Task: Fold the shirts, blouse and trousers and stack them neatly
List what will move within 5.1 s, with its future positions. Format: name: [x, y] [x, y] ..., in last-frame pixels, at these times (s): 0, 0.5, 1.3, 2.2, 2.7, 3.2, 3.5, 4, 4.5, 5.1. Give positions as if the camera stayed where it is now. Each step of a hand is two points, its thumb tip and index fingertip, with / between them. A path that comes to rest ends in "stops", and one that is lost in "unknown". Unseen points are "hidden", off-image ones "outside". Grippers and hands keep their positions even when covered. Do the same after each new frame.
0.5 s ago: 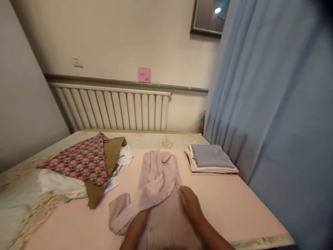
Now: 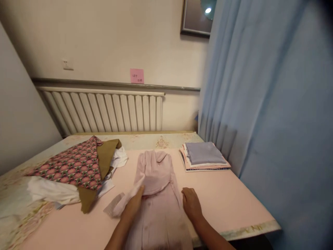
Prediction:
pale pink button-up shirt: [157, 197] [156, 198] [154, 199] [151, 201] [151, 201] [152, 196] [151, 194] [151, 193] [153, 190] [154, 188]
right hand: [186, 194]/[181, 194] [187, 195]/[182, 195] [187, 199]/[182, 198] [171, 248]/[165, 244] [176, 205]/[170, 202] [162, 204]/[163, 190] [161, 204]/[162, 189] [161, 202]/[162, 189] [162, 202]/[162, 188] [162, 201]/[162, 186]

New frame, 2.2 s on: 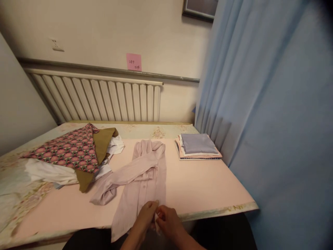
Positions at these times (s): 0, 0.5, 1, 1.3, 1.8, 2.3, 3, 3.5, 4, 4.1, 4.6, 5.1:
pale pink button-up shirt: [145, 184] [145, 184] [146, 179] [146, 177] [146, 175] [147, 171] [149, 170] [147, 173] [145, 177] stops
left hand: [160, 199]/[158, 210] [152, 215]/[156, 211] [137, 190]/[139, 188] [119, 172]/[119, 168] [124, 172]/[128, 173] [136, 168]/[141, 166] [154, 178]/[157, 177] [129, 164]/[132, 162] [117, 171]/[116, 172] [119, 171]/[117, 169] [156, 193]/[159, 184] [153, 202]/[156, 189]
right hand: [161, 221]/[156, 218] [168, 187]/[163, 185] [155, 187]/[156, 175] [154, 186]/[156, 174] [155, 185]/[156, 174] [155, 185]/[156, 174] [155, 184]/[155, 171] unknown

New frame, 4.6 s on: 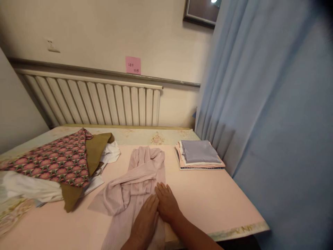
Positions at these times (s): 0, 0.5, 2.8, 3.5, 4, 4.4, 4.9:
pale pink button-up shirt: [143, 192] [143, 192] [143, 192] [143, 192] [139, 181] [139, 185] [139, 185]
left hand: [154, 211]/[158, 200] [151, 222]/[154, 206] unknown
right hand: [155, 200]/[155, 188] [154, 201]/[154, 188] [179, 228]/[175, 229] [160, 198]/[159, 186] [161, 163]/[159, 166] [155, 161]/[154, 162] [153, 163]/[149, 162]

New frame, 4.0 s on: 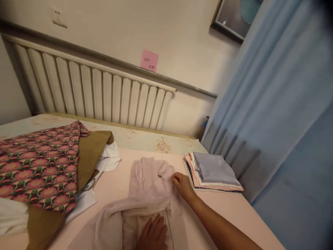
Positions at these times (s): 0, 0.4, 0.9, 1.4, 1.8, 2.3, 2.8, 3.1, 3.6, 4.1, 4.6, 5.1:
pale pink button-up shirt: [152, 207] [149, 210] [149, 211] [148, 212] [148, 212] [149, 211] [149, 210] [150, 210] [151, 209] [151, 209] [151, 210] [148, 210]
left hand: [165, 241]/[166, 227] [166, 245]/[168, 228] [166, 245]/[169, 228] [166, 245]/[169, 229] [166, 246]/[169, 229] [166, 245]/[169, 228] [166, 244]/[169, 228] [164, 244]/[169, 229] [166, 244]/[168, 229] [166, 243]/[168, 229] [145, 214]/[148, 202] [129, 202]/[129, 202]
right hand: [174, 179]/[171, 182] [165, 174]/[163, 176] [163, 177]/[157, 175] [165, 181]/[159, 177] [166, 179]/[162, 180] [165, 177]/[162, 176] [159, 179]/[155, 178] [171, 170]/[167, 166] [171, 167]/[169, 167] [166, 167]/[163, 167] [165, 173]/[162, 167] [165, 172]/[161, 168]

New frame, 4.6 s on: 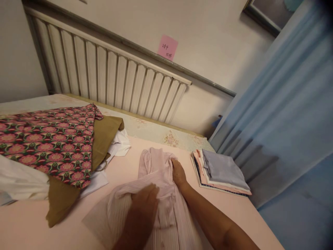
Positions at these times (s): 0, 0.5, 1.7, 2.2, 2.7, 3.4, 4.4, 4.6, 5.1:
pale pink button-up shirt: [159, 198] [158, 197] [159, 201] [159, 202] [159, 201] [160, 202] [157, 215] [157, 215] [159, 223]
left hand: [155, 201]/[158, 189] [138, 187]/[138, 187] [130, 189]/[132, 191] [131, 188]/[132, 191] [132, 189]/[132, 191] [132, 188]/[133, 190] [120, 249]/[115, 249] [109, 238]/[114, 236] outside/[64, 233]
right hand: [173, 165]/[170, 159] [173, 164]/[169, 159] [165, 172]/[165, 164] [163, 181]/[164, 170] [167, 188]/[167, 176] [176, 209]/[174, 193] stops

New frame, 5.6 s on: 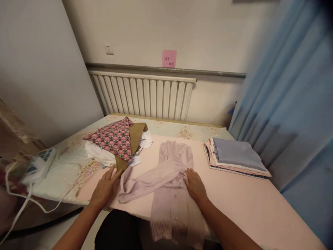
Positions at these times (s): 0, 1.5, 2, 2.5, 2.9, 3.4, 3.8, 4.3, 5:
pale pink button-up shirt: [174, 187] [175, 187] [175, 187] [176, 187] [178, 187] [179, 187] [177, 183] [178, 181] [175, 175]
left hand: [111, 182]/[121, 170] [130, 179]/[129, 175] [98, 188]/[90, 188] [116, 179]/[112, 177] [145, 180]/[139, 168] [153, 176]/[147, 169] [154, 177]/[148, 167] [163, 175]/[158, 169] [175, 159]/[173, 155]

